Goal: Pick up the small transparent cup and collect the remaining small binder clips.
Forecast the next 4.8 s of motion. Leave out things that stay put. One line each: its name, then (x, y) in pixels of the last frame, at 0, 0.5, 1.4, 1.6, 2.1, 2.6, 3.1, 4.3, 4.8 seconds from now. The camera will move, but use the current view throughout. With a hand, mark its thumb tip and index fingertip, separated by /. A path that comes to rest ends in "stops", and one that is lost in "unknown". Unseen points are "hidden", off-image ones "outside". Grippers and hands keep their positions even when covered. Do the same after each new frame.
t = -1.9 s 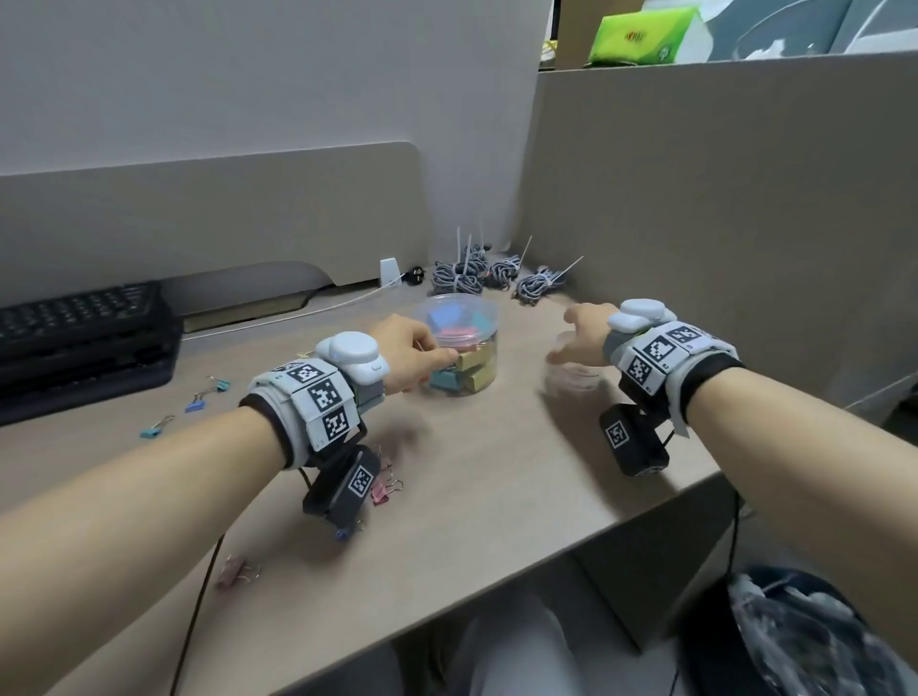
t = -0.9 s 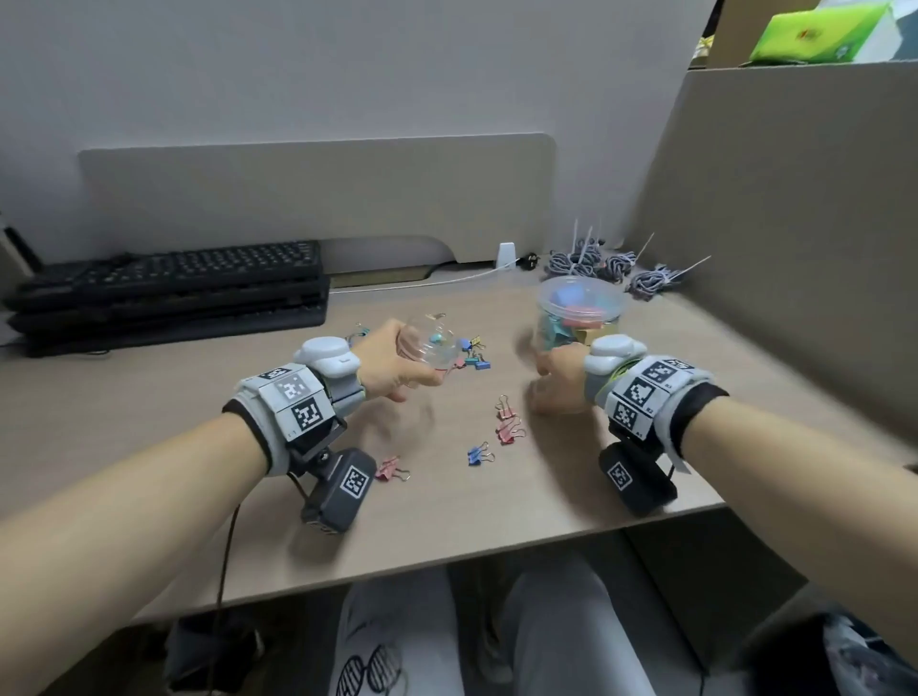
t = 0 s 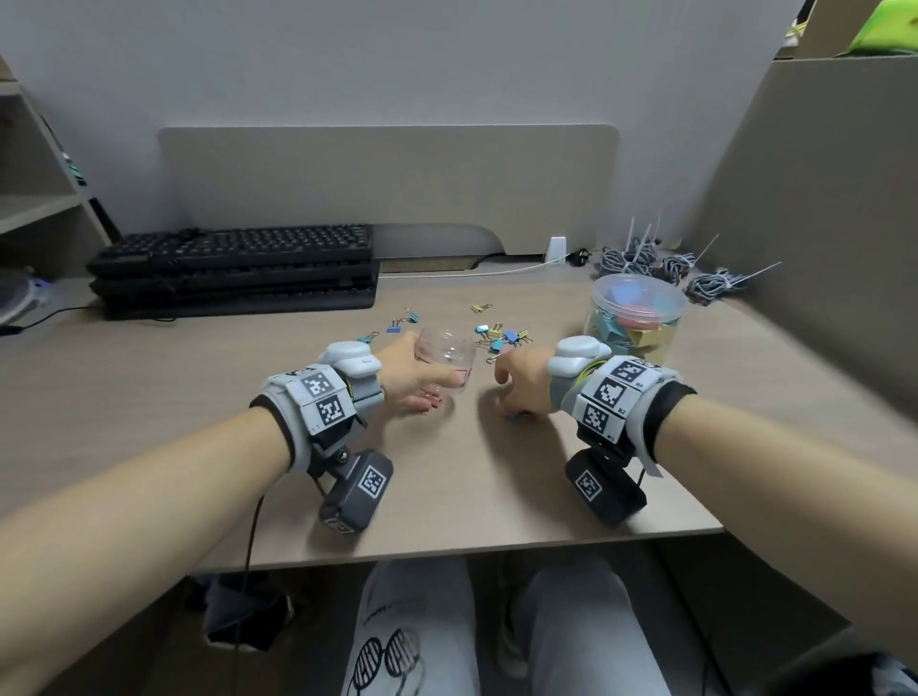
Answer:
small transparent cup: (446, 356) (344, 347) (399, 317) (406, 310) (400, 325) (408, 332) (407, 320) (344, 304) (350, 305)
left hand: (469, 382)/(443, 358) (375, 372)/(352, 361) (401, 355)/(396, 300) (407, 348)/(404, 295) (399, 358)/(402, 308) (405, 366)/(409, 323) (414, 356)/(410, 326) (356, 333)/(351, 291) (361, 334)/(356, 295)
right hand: (506, 410)/(506, 384) (488, 351)/(512, 325) (446, 380)/(465, 324) (443, 374)/(457, 333) (465, 361)/(463, 344) (456, 314)/(451, 312) (428, 283)/(423, 283) (389, 326)/(398, 329) (420, 342)/(431, 346)

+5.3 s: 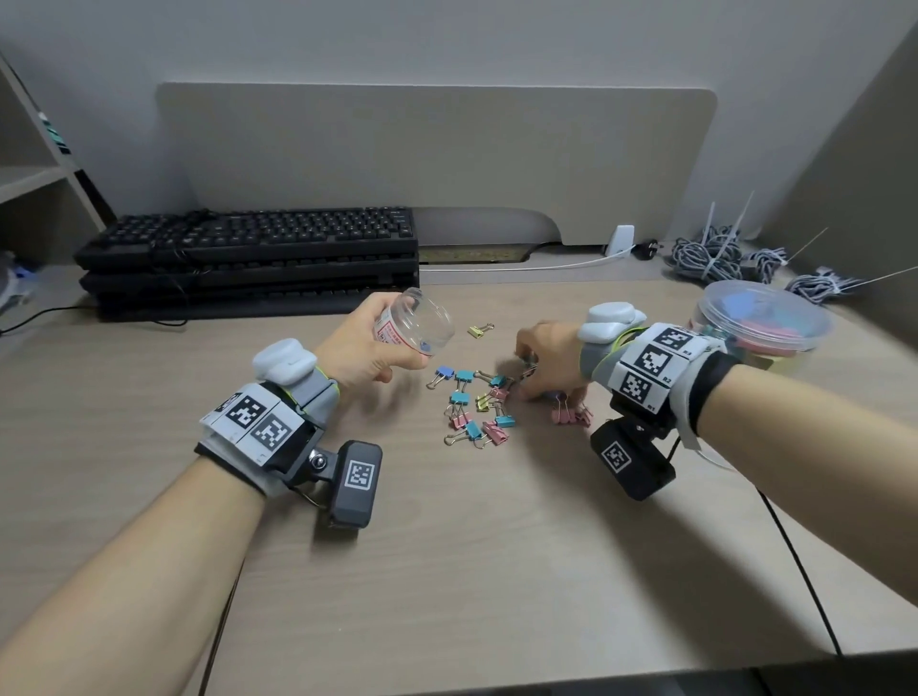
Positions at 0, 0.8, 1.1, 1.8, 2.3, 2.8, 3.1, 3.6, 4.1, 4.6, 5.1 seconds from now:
small transparent cup: (415, 324) (449, 343) (448, 350) (452, 328) (527, 318) (548, 320) (555, 321) (555, 331) (550, 338) (553, 352) (561, 350)
left hand: (428, 366)/(417, 309) (458, 383)/(458, 331) (449, 390)/(457, 337) (473, 360)/(450, 316) (416, 342)/(427, 312) (492, 388)/(480, 356) (523, 418)/(525, 385) (502, 405)/(506, 380) (481, 317)/(485, 312) (550, 321)/(562, 308) (560, 283)/(568, 292)
right hand: (521, 397)/(531, 363) (454, 315)/(452, 298) (440, 315)/(445, 321) (466, 314)/(474, 282) (518, 336)/(525, 295) (542, 336)/(548, 293) (548, 333)/(553, 293) (548, 340)/(552, 302) (546, 350)/(548, 309) (549, 365)/(550, 321) (559, 362)/(562, 318)

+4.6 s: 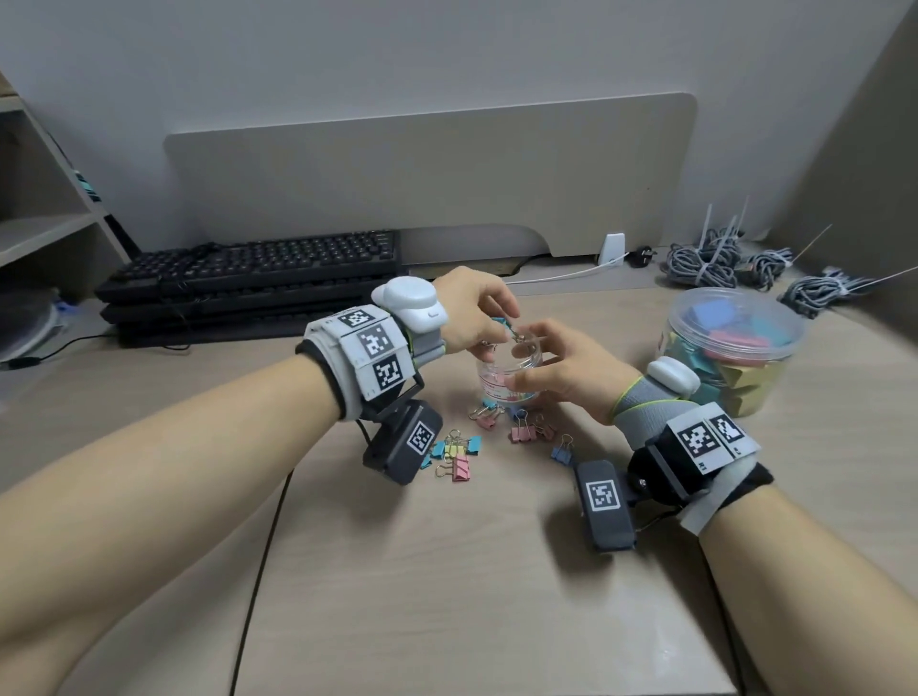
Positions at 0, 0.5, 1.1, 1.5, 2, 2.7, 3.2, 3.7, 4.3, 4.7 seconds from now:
small transparent cup: (509, 367) (519, 365) (530, 356) (555, 342) (564, 342) (557, 348) (551, 351) (533, 361) (561, 349) (570, 341)
left hand: (502, 337)/(514, 324) (510, 300)/(520, 308) (452, 353)/(467, 342) (509, 400)/(523, 368) (537, 467)/(533, 423) (517, 448)/(530, 421) (493, 406)/(494, 395) (539, 334)/(542, 315) (506, 392)/(510, 382) (550, 469)/(575, 425)
right hand: (503, 380)/(508, 337) (514, 378)/(522, 333) (525, 370)/(533, 327) (550, 357)/(559, 316) (558, 354)/(565, 315) (551, 363)/(557, 322) (547, 364)/(552, 324) (531, 376)/(532, 333) (557, 363)/(560, 321) (566, 357)/(571, 315)

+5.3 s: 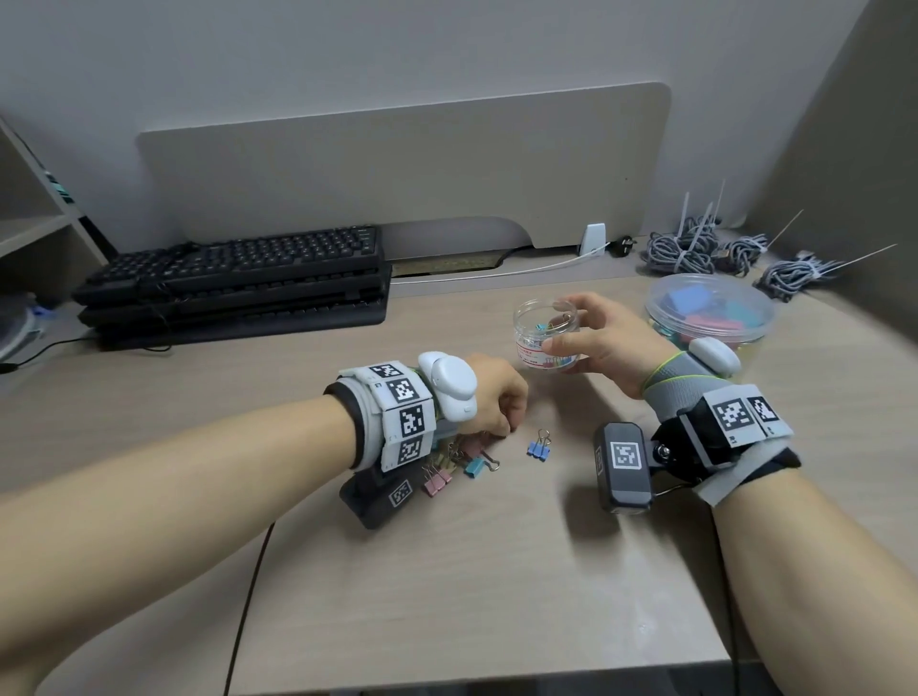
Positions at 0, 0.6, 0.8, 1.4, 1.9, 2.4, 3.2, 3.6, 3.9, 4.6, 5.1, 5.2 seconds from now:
small transparent cup: (546, 334) (520, 349) (520, 352) (541, 334) (544, 333) (537, 343) (513, 358) (511, 357) (513, 358) (515, 361) (500, 366) (499, 367)
teal binder clip: (475, 466) (475, 466) (475, 466) (475, 466) (475, 466) (475, 466) (475, 466) (488, 459) (489, 458) (495, 407) (498, 351) (497, 353)
left hand: (504, 427)/(513, 425) (527, 301)/(527, 295) (536, 315)/(534, 312) (536, 440)/(513, 410) (533, 444)/(538, 430) (509, 320)/(513, 307) (474, 441)/(472, 402) (477, 467)/(490, 439) (477, 467)/(485, 435) (474, 414)/(469, 408) (489, 330)/(488, 323) (496, 338)/(500, 327)
right hand: (541, 347)/(547, 307) (519, 363)/(519, 321) (521, 364)/(517, 326) (541, 346)/(543, 310) (542, 346)/(546, 310) (536, 355)/(537, 316) (507, 370)/(510, 328) (510, 369)/(509, 328) (510, 368)/(512, 327) (512, 374)/(513, 331) (504, 383)/(499, 338) (505, 383)/(494, 339)

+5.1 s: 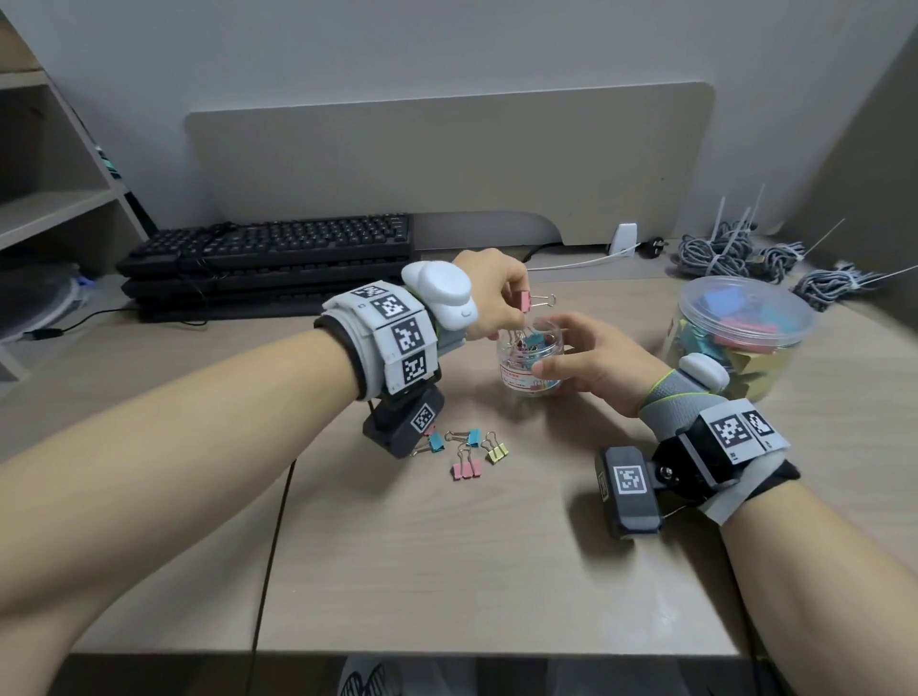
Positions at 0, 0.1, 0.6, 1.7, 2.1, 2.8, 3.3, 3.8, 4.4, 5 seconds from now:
yellow binder clip: (496, 452) (496, 452) (496, 452) (496, 452) (496, 452) (496, 452) (496, 452) (496, 452) (510, 330) hidden
pink binder clip: (465, 469) (465, 469) (465, 469) (467, 439) (462, 344) hidden hidden hidden hidden hidden
left hand: (522, 321)/(523, 313) (529, 329)/(534, 318) (493, 317)/(519, 320) (456, 444)/(468, 433) (454, 363)/(459, 348) (510, 346)/(529, 331) (508, 341)/(538, 340) (495, 403)/(480, 400) (507, 314)/(499, 314) (483, 374)/(494, 325)

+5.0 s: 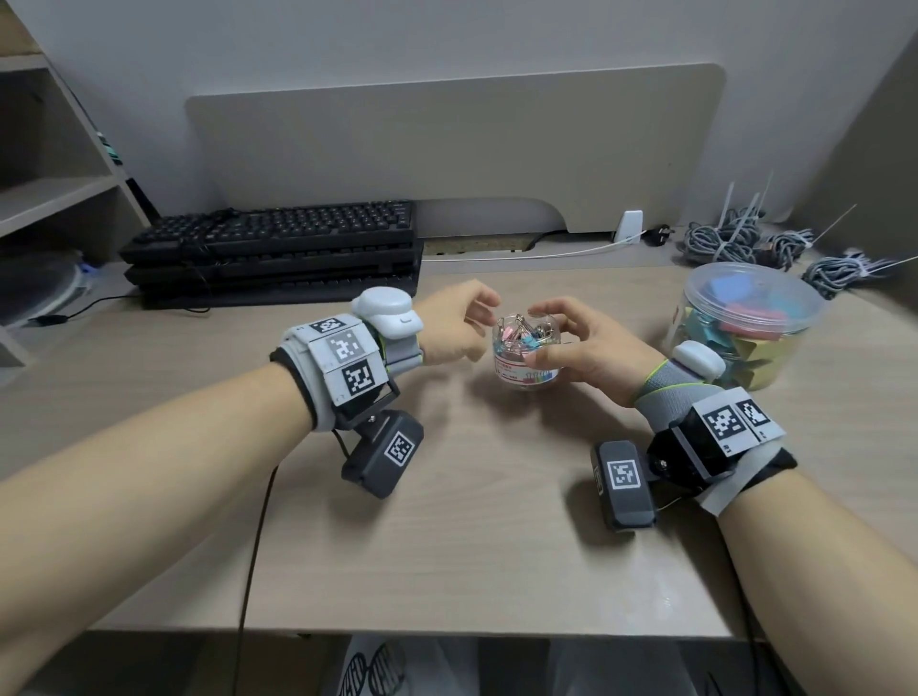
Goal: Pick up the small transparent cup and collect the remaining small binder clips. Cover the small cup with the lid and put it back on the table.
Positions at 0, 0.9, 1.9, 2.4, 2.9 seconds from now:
small transparent cup: (525, 352) (568, 357) (546, 373) (558, 377) (619, 385)
small clear lid: hidden (693, 423) (551, 349) (564, 361) (628, 364)
left hand: (486, 359)/(498, 311) (581, 398)/(561, 335) (560, 422)/(559, 357) (562, 416)/(571, 356) (630, 429)/(616, 375)
right hand: (523, 362)/(523, 318) (649, 416)/(658, 381) (551, 369)/(538, 318) (530, 330)/(574, 333) (597, 365)/(626, 350)

